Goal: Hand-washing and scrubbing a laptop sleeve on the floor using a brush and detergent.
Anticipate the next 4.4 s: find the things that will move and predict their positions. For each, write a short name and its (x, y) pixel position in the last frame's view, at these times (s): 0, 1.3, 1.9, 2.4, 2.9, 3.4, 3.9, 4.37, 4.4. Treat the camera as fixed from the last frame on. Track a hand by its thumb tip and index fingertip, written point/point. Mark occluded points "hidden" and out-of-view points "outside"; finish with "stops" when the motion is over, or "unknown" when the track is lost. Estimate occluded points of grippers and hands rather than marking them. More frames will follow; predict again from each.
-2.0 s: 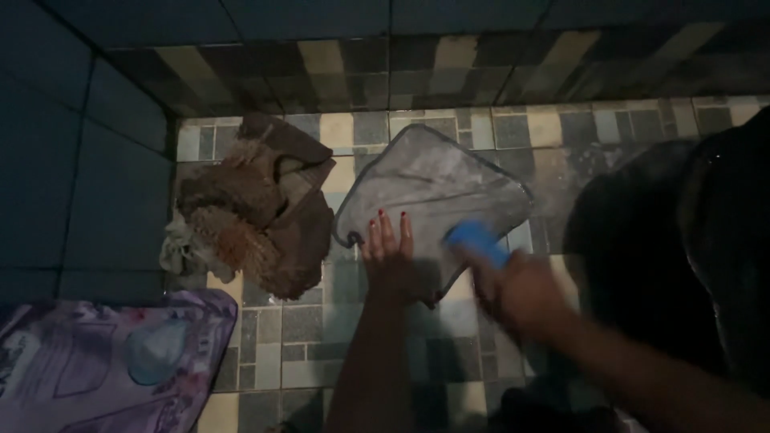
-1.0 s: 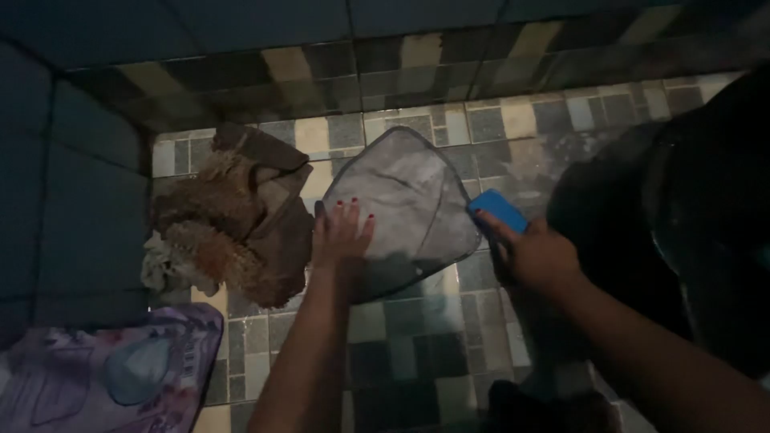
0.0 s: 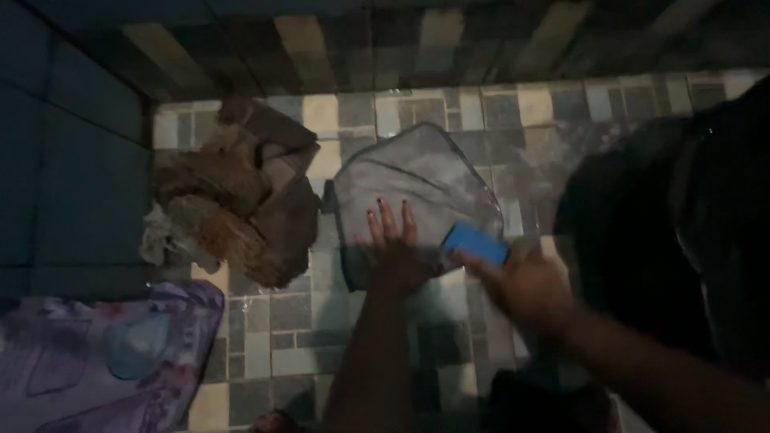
gray laptop sleeve: (414, 206) (411, 205) (410, 204) (412, 205) (407, 208) (412, 203) (416, 211) (425, 195) (425, 197)
blue scrub brush: (476, 245) (471, 262) (505, 224) (482, 251) (532, 213) (496, 228) (512, 179) (506, 198) (505, 200)
left hand: (448, 267)/(405, 204) (448, 259)/(403, 204) (434, 256)/(402, 203) (439, 253)/(401, 202) (437, 258)/(398, 204) (441, 253)/(401, 198) (446, 274)/(406, 211) (366, 212)/(384, 181) (373, 215)/(383, 182)
right hand: (488, 275)/(467, 236) (491, 294)/(469, 258) (506, 276)/(490, 228) (498, 281)/(478, 247) (515, 264)/(502, 227) (503, 266)/(493, 221) (511, 218)/(501, 173) (493, 223)/(499, 180) (494, 223)/(501, 180)

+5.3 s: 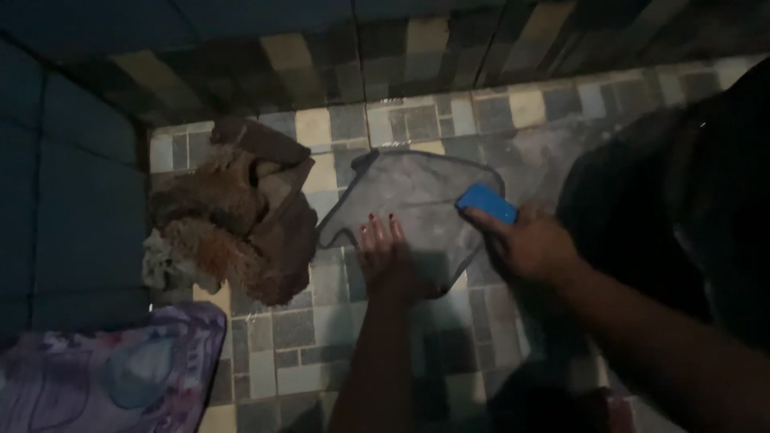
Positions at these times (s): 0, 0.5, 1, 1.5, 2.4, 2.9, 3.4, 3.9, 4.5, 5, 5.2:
blue scrub brush: (488, 206) (499, 187) (443, 245) (457, 222) (516, 202) (478, 247) (482, 248) (526, 209) (513, 228) (489, 221) (507, 193)
left hand: (446, 286)/(389, 216) (443, 288)/(392, 219) (437, 283)/(389, 219) (435, 283)/(387, 214) (441, 296)/(388, 219) (441, 287)/(386, 217) (441, 271)/(384, 216) (434, 270)/(384, 221) (432, 265)/(386, 217) (414, 252)/(387, 217) (432, 267)/(382, 218)
right hand: (483, 252)/(464, 221) (493, 231)/(483, 196) (468, 272)/(451, 244) (465, 259)/(437, 232) (502, 258)/(482, 223) (491, 280)/(475, 244) (491, 292)/(464, 261) (523, 264)/(503, 224) (520, 271)/(496, 239) (499, 264)/(473, 224) (509, 240)/(486, 199)

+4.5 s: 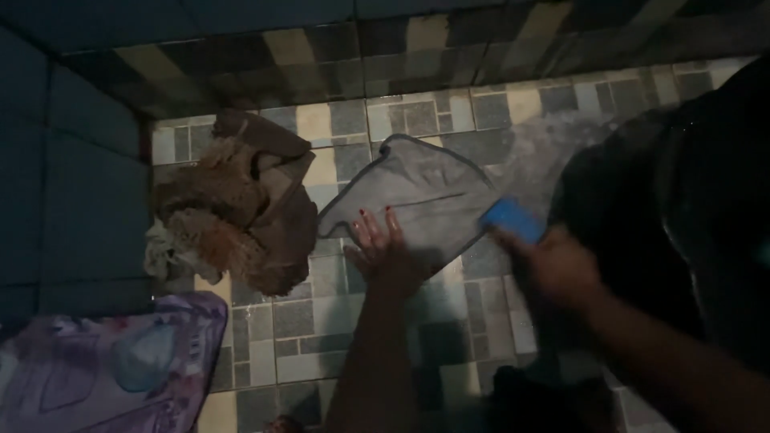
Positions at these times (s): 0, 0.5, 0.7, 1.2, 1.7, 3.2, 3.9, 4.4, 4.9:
gray laptop sleeve: (409, 207) (409, 220) (408, 210) (419, 213) (422, 205) (416, 209) (420, 208) (429, 209) (423, 208)
blue scrub brush: (514, 221) (490, 215) (508, 187) (464, 265) (542, 213) (520, 214) (544, 169) (531, 139) (509, 174)
left hand: (433, 258)/(387, 210) (415, 244)/(389, 209) (432, 260)/(384, 210) (446, 270)/(409, 222) (444, 262)/(405, 215) (446, 268)/(400, 210) (447, 284)/(395, 207) (437, 282)/(400, 221) (396, 294)/(400, 278)
right hand: (520, 265)/(497, 232) (499, 257)/(474, 217) (510, 233)/(487, 193) (476, 296)/(452, 266) (507, 279)/(494, 238) (501, 273)/(500, 240) (482, 270)/(477, 255) (514, 171)/(552, 123) (502, 212)/(529, 163)

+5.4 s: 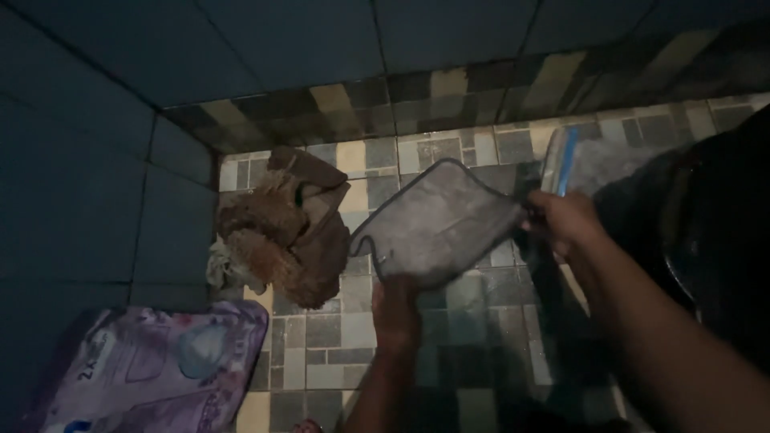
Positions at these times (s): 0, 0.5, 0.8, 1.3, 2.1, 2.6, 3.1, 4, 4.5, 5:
gray laptop sleeve: (440, 225) (468, 247) (491, 269) (486, 269) (495, 287) (482, 277) (478, 273) (486, 272) stops
blue scrub brush: (559, 162) (653, 92) (585, 137) (470, 275) (473, 248) (499, 209) (499, 209) (500, 200) (499, 220) (486, 204)
left hand: (411, 288)/(413, 291) (396, 246)/(394, 237) (401, 232)/(398, 228) (441, 288)/(423, 257) (462, 314)/(434, 282) (460, 305)/(414, 256) (462, 298)/(414, 251) (462, 300)/(416, 253) (461, 300)/(414, 250) (462, 292)/(417, 248)
right hand: (530, 196)/(532, 204) (604, 145)/(600, 148) (545, 173)/(572, 162) (483, 305)/(467, 277) (474, 278)/(461, 244) (493, 235)/(486, 197) (493, 239)/(486, 200) (497, 221)/(502, 183) (497, 235)/(501, 198) (484, 226)/(489, 185)

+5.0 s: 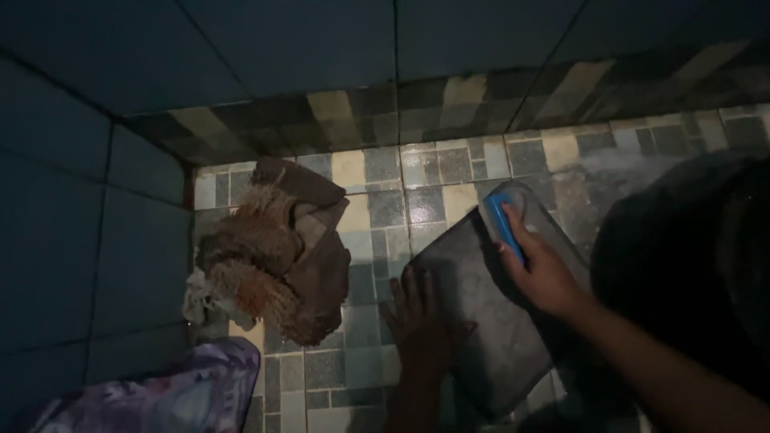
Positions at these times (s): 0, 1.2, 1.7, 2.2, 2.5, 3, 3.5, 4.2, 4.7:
blue scrub brush: (504, 229) (519, 261) (541, 266) (512, 259) (507, 259) (535, 289) (498, 269) (508, 247) (484, 240)
left hand: (473, 324)/(423, 274) (465, 329)/(423, 281) (464, 329)/(419, 276) (468, 334)/(422, 280) (472, 326)/(424, 277) (466, 334)/(422, 280) (466, 331)/(424, 281) (454, 332)/(421, 277) (457, 321)/(426, 277)
right hand: (502, 253)/(508, 207) (516, 282)/(525, 239) (538, 286)/(545, 239) (513, 281)/(518, 235) (506, 283)/(514, 237) (531, 315)/(537, 264) (498, 298)/(500, 244) (512, 266)/(519, 214) (491, 267)/(487, 211)

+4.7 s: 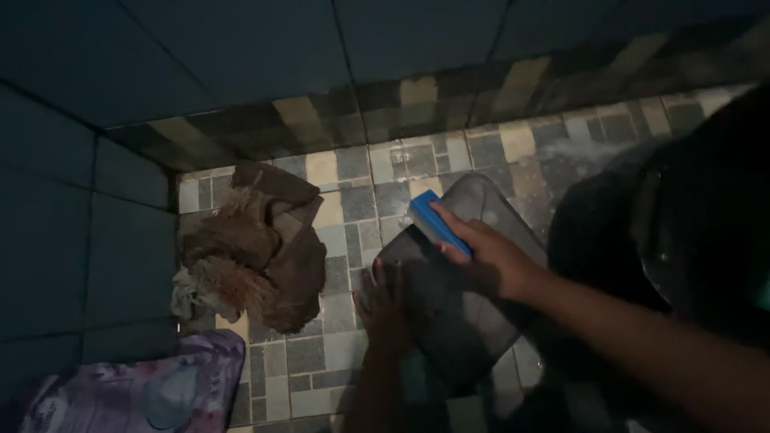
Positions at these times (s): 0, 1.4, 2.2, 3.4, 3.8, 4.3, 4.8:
gray laptop sleeve: (466, 279) (473, 289) (467, 289) (475, 287) (474, 287) (480, 268) (484, 271)
blue scrub brush: (438, 224) (445, 278) (456, 216) (416, 250) (420, 251) (495, 194) (533, 218)
left hand: (430, 303)/(398, 264) (434, 319)/(386, 280) (447, 335)/(384, 277) (444, 326)/(379, 274) (430, 317)/(380, 275) (439, 317)/(373, 274) (420, 286)/(396, 261)
right hand: (445, 248)/(440, 197) (457, 311)/(441, 275) (451, 257)/(433, 227) (438, 257)/(444, 242) (447, 227)/(453, 203) (461, 218)/(460, 195) (519, 253)/(517, 210)

